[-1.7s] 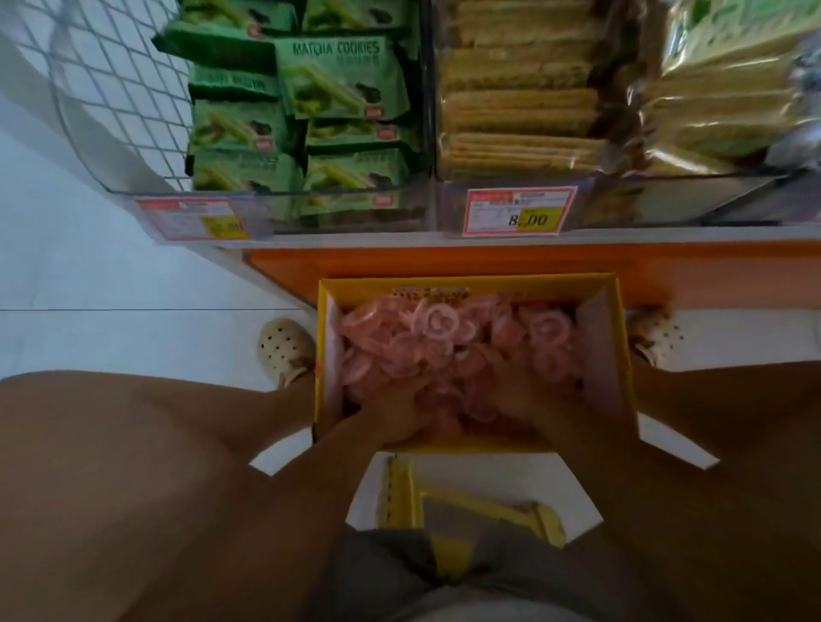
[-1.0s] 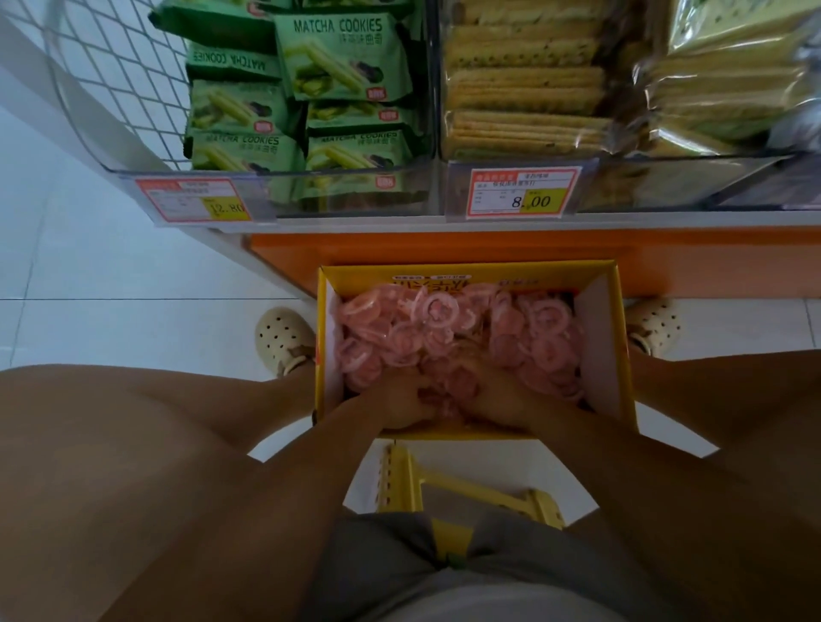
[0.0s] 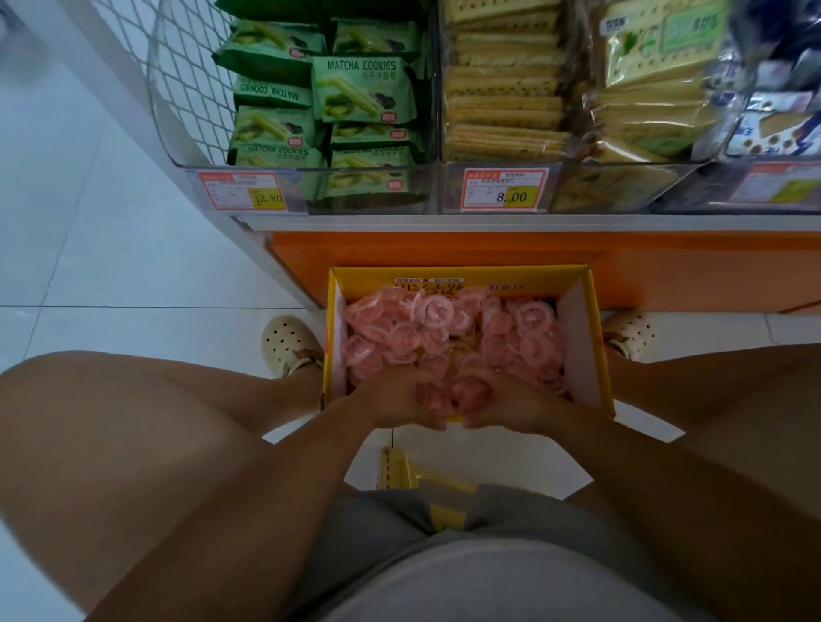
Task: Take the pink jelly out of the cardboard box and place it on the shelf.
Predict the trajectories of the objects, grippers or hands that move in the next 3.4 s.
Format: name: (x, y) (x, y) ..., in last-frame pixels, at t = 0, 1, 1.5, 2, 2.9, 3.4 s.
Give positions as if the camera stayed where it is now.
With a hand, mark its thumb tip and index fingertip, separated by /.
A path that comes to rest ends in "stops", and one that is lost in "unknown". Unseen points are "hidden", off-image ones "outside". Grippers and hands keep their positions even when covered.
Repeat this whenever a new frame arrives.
handful of pink jelly cups: (471, 392) hidden outside outside hidden hidden

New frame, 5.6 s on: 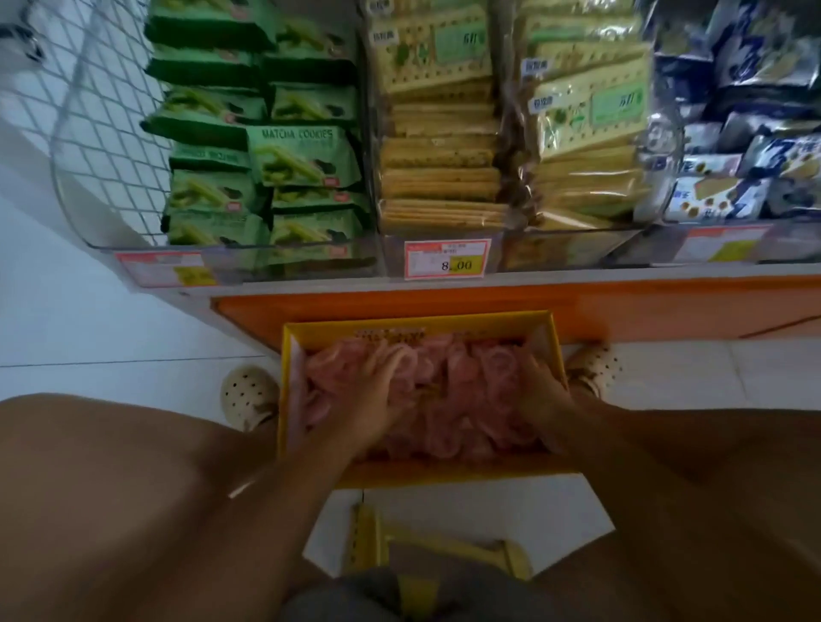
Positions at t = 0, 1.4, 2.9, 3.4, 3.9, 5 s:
handful of pink jelly cups: hidden (466, 393) outside outside outside hidden
left hand: (409, 399)/(406, 346) (414, 389)/(410, 368) unknown
right hand: (495, 394)/(495, 347) (453, 383)/(444, 382) outside outside outside outside

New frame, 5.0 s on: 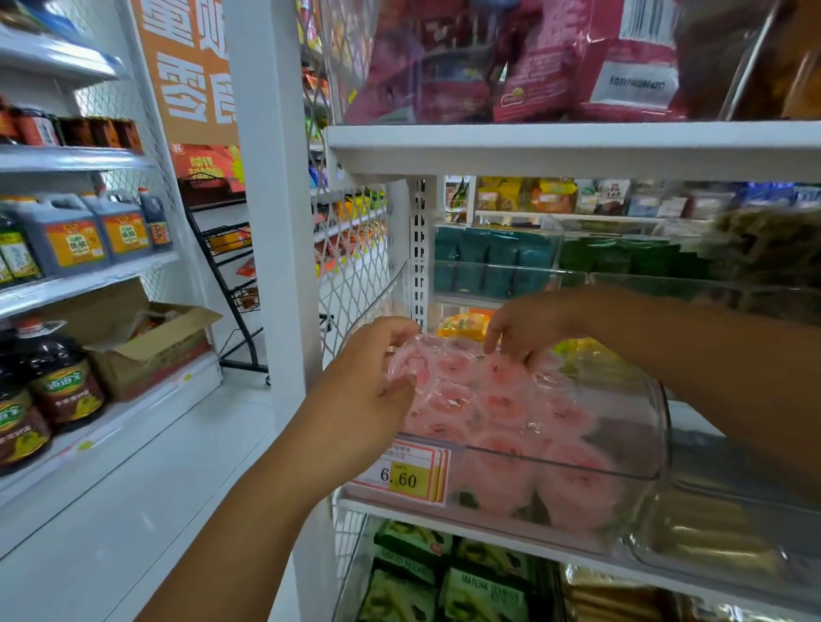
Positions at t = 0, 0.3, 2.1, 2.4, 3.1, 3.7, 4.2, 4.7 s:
left hand: (413, 374)/(427, 326) (416, 374)/(428, 313) outside outside outside outside outside outside
right hand: (513, 357)/(485, 354) (501, 346)/(477, 340) unknown

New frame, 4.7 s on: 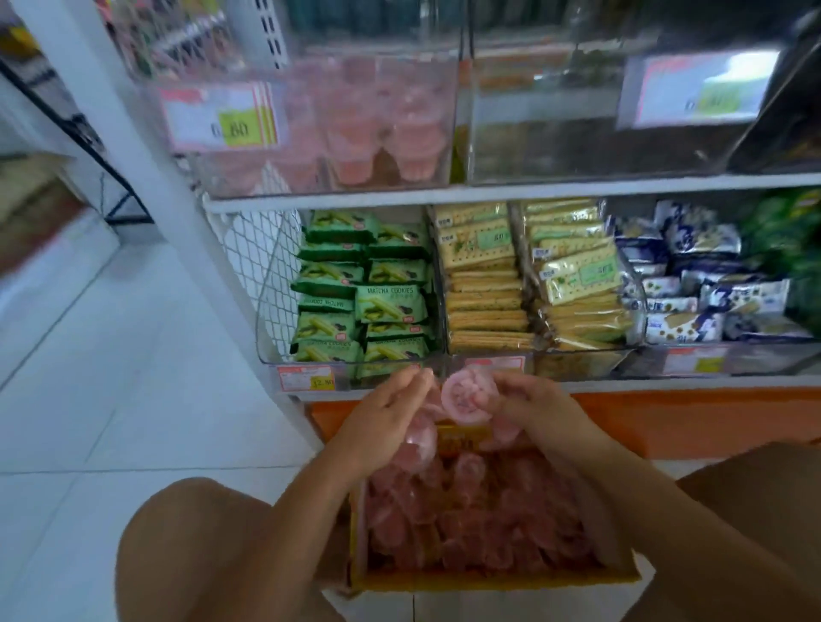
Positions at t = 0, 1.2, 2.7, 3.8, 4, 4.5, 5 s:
handful of pink jelly cups: (417, 433) (205, 81) outside outside outside (265, 12) (414, 24)
handful of pink jelly cups: (471, 395) (275, 52) hidden hidden hidden hidden hidden
left hand: (428, 371)/(445, 368) (208, 142)/(168, 127) outside outside outside (285, 26)/outside (313, 63)/(317, 23)
right hand: (472, 395)/(458, 389) (259, 35)/(273, 45) outside (369, 63)/(357, 51) (366, 49)/(353, 51) (289, 16)/(285, 40) outside/(396, 12)

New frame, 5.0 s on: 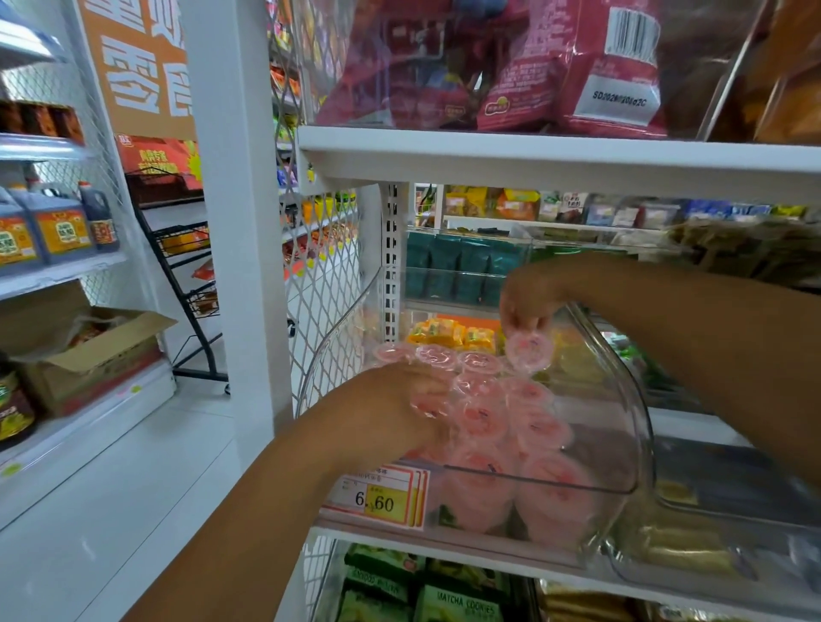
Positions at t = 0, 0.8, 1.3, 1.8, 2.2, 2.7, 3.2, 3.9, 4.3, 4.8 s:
left hand: (460, 424)/(461, 372) (475, 382)/(485, 344) outside outside outside outside outside outside outside outside
right hand: (528, 331)/(512, 334) (576, 361)/(548, 339) outside outside outside outside outside outside outside outside

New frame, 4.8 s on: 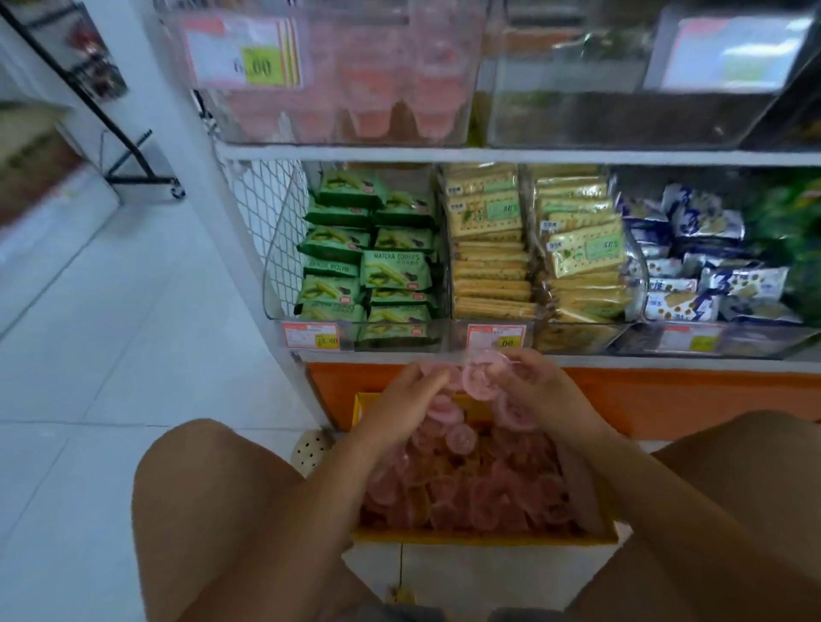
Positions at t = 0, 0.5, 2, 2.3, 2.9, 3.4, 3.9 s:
handful of pink jelly cups: (443, 391) (292, 24) outside outside outside outside outside
handful of pink jelly cups: (491, 385) hidden outside outside outside outside hidden
left hand: (448, 368)/(457, 371) outside outside outside outside outside outside
right hand: (488, 364)/(484, 353) outside outside outside outside outside outside

